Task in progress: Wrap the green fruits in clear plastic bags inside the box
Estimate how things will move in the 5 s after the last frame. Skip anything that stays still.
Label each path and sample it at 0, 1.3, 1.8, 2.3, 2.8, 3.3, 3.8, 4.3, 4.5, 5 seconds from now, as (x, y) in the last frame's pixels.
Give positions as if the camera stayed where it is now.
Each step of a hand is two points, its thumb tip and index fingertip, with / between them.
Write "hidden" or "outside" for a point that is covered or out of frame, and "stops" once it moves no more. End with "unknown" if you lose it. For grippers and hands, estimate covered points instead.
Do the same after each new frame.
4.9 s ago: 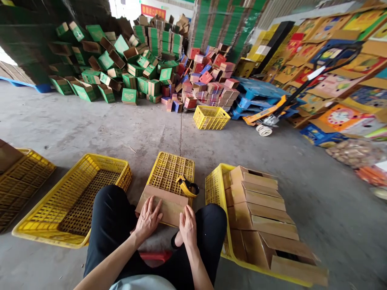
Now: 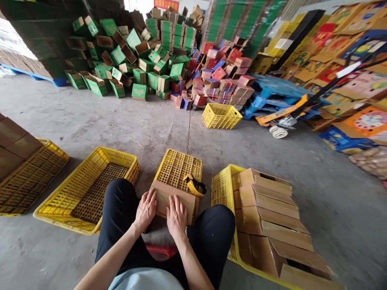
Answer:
taped brown cardboard box: (171, 201) (173, 203) (170, 205) (171, 204) (179, 206) stops
right hand: (169, 207)/(169, 196) (189, 211)/(186, 202) (187, 218)/(189, 208) (182, 217)/(186, 210) (175, 216)/(176, 206) (175, 211)/(175, 202) (175, 210)/(175, 201) (188, 217)/(189, 207) (188, 216)/(189, 208) (186, 216)/(186, 210)

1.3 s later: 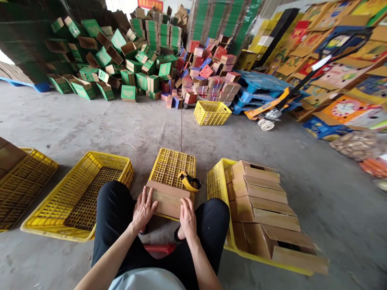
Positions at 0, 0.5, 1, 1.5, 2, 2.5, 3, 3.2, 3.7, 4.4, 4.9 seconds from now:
right hand: (184, 205)/(181, 197) (183, 213)/(184, 203) (178, 212)/(181, 205) (170, 212)/(171, 202) (171, 207)/(170, 198) (170, 206)/(169, 197) (184, 211)/(184, 202) (184, 211)/(184, 203) (181, 211)/(181, 205) (191, 202)/(193, 197) (187, 200)/(186, 196)

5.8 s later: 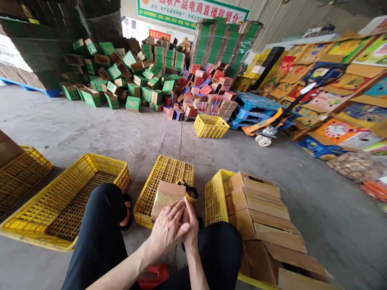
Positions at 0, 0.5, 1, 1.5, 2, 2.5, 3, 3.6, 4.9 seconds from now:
left hand: (188, 226)/(186, 205) (171, 215)/(171, 200) (170, 205)/(173, 194) (159, 202)/(162, 188) (160, 202)/(161, 187) (162, 220)/(162, 197) (159, 220)/(162, 202) (158, 222)/(159, 202) (158, 228)/(161, 209)
right hand: (185, 209)/(183, 199) (178, 206)/(179, 195) (176, 204)/(174, 193) (170, 203)/(170, 191) (164, 203)/(162, 190) (156, 215)/(160, 194) (161, 216)/(164, 200) (168, 219)/(177, 203) (166, 218)/(166, 205)

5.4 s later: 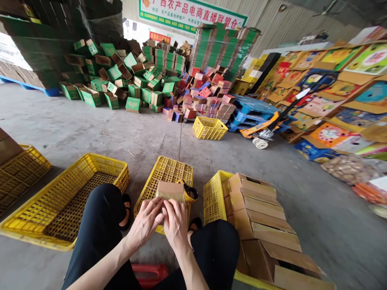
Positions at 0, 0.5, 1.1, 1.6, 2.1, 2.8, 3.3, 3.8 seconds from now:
taped brown cardboard box: (169, 201) (170, 203) (171, 203) (171, 203) (171, 202) (172, 203) (157, 207) (160, 208)
left hand: (162, 215)/(167, 200) (162, 206)/(167, 197) (164, 207)/(166, 196) (172, 213)/(172, 195) (171, 211)/(167, 192) (165, 212)/(156, 193) (183, 232)/(177, 203) (188, 233)/(184, 212)
right hand: (166, 209)/(162, 201) (171, 204)/(166, 195) (179, 201)/(179, 192) (180, 204)/(184, 191) (179, 206)/(184, 193) (180, 207)/(185, 195) unknown

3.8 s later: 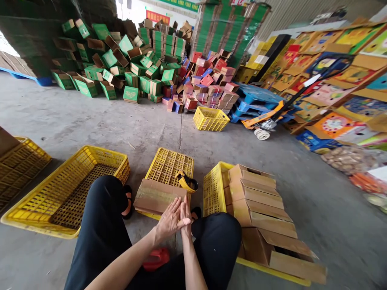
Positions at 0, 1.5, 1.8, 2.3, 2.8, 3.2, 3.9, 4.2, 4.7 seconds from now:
left hand: (189, 222)/(185, 203) (157, 200)/(157, 191) (153, 195)/(146, 185) (147, 193)/(146, 186) (146, 204)/(145, 195) (146, 207)/(146, 200) (142, 201)/(142, 192) (143, 206)/(145, 196) (148, 204)/(152, 198)
right hand: (183, 202)/(185, 192) (161, 202)/(160, 192) (159, 202)/(160, 192) (149, 199)/(148, 189) (150, 205)/(145, 194) (152, 207)/(146, 198) (141, 201)/(138, 196) (149, 202)/(147, 194) (168, 201)/(166, 196)

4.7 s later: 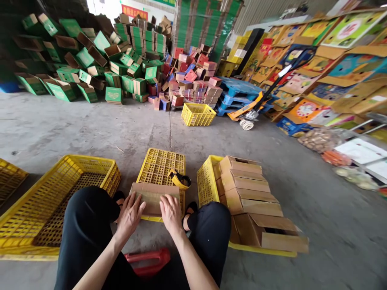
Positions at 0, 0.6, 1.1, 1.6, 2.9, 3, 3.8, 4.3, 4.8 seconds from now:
taped brown cardboard box: (155, 199) (154, 199) (154, 200) (155, 201) (155, 200) (155, 200) (152, 194) (169, 195) (173, 196)
left hand: (141, 207)/(144, 200) (141, 201)/(138, 191) (154, 210)/(146, 195) (149, 213)/(149, 197) (130, 196)/(134, 198) (130, 196)/(134, 199) (144, 199)/(145, 186) (182, 215)/(180, 194) (172, 211)/(171, 193)
right hand: (161, 201)/(159, 196) (175, 196)/(172, 195) (173, 206)/(175, 195) (171, 209)/(176, 197) (177, 198)/(175, 193) (176, 197)/(174, 194) (174, 198)/(174, 191) (185, 203)/(184, 190) (187, 201)/(186, 191)

